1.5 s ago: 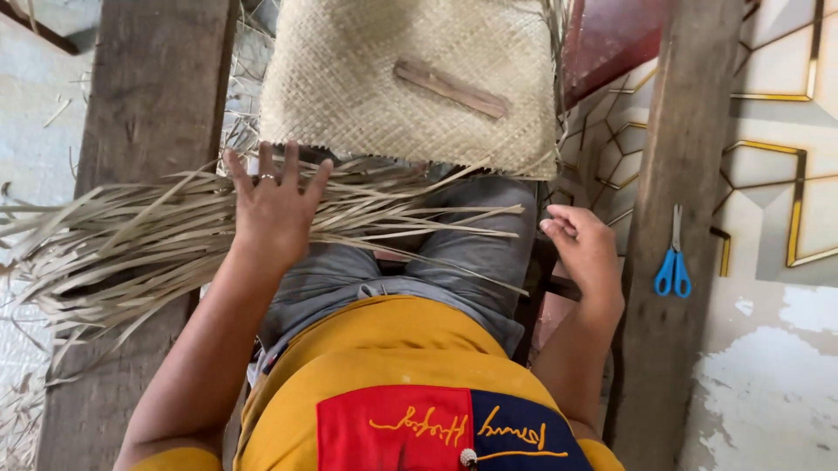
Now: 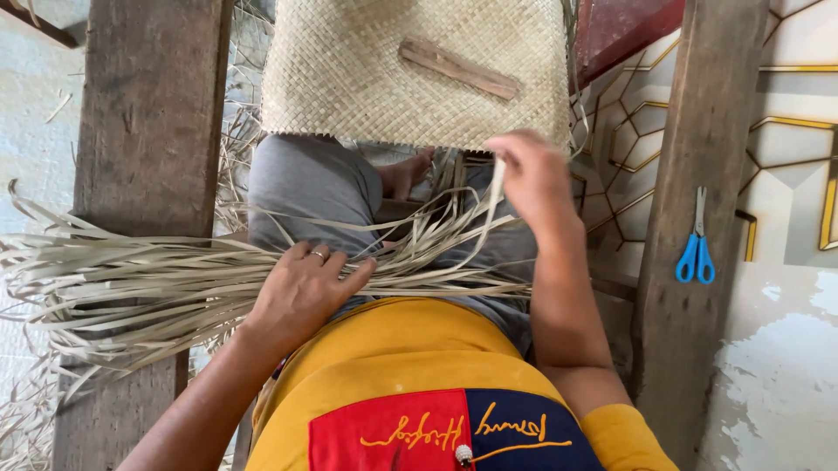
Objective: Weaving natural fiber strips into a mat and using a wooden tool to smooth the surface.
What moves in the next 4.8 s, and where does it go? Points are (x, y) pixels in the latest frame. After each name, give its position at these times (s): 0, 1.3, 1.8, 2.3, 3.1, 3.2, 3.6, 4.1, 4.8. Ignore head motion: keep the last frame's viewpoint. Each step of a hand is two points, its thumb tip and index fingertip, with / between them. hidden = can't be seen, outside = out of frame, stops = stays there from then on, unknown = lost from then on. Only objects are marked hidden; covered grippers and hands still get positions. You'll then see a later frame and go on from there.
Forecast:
large bundle of dried fiber strips: (236, 281) (210, 282) stops
few long pale fiber strips: (495, 196) (499, 208) (477, 119) (641, 33) (557, 252) (538, 242) (462, 205) (521, 157) (473, 143)
left hand: (341, 272)/(370, 262) (467, 248)/(488, 187) (323, 77)/(342, 81) (226, 49)/outside (278, 292)/(313, 281) (214, 280)/(254, 260) outside outside (139, 321)/(169, 302)
right hand: (492, 160)/(480, 153) (535, 222)/(527, 214) (626, 195)/(605, 198) (735, 169)/(711, 186) (835, 196)/(825, 195) (820, 193)/(817, 201) (785, 164)/(781, 156) (677, 175)/(661, 172) (338, 98)/(348, 101)

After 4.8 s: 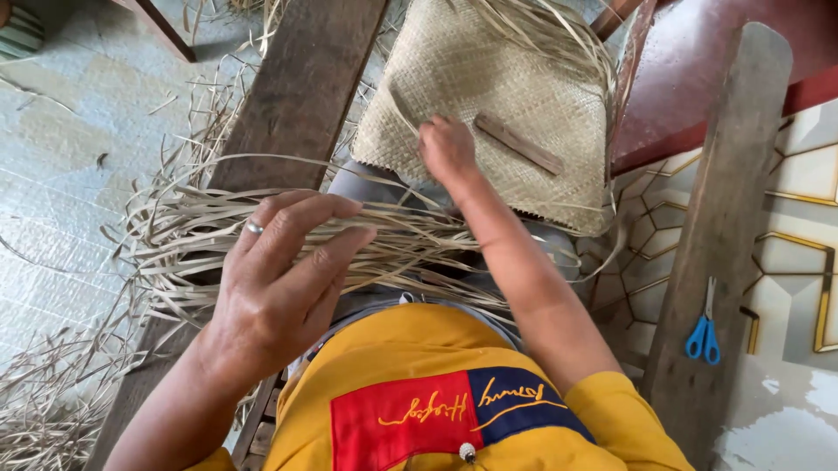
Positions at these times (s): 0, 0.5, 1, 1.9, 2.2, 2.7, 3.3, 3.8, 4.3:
few long pale fiber strips: (524, 196) (575, 150) (554, 100) (343, 140) (484, 141) (581, 154) (643, 167) (629, 257) (557, 223)
left hand: (338, 241)/(364, 231) (584, 159)/(561, 75) (534, 138)/(545, 144) (445, 69)/(470, 91) (452, 131)/(463, 153) (472, 157)/(515, 159) (365, 192)/(361, 199) (474, 175)/(464, 189) (479, 214)/(484, 210)
right hand: (422, 138)/(428, 143) (558, 34)/(591, 92) (720, 35)/(697, 60) (533, 262)/(530, 259) (540, 266)/(543, 234) (625, 210)/(606, 220) (735, 206)/(700, 223) (729, 205)/(690, 212) (568, 224)/(571, 235)

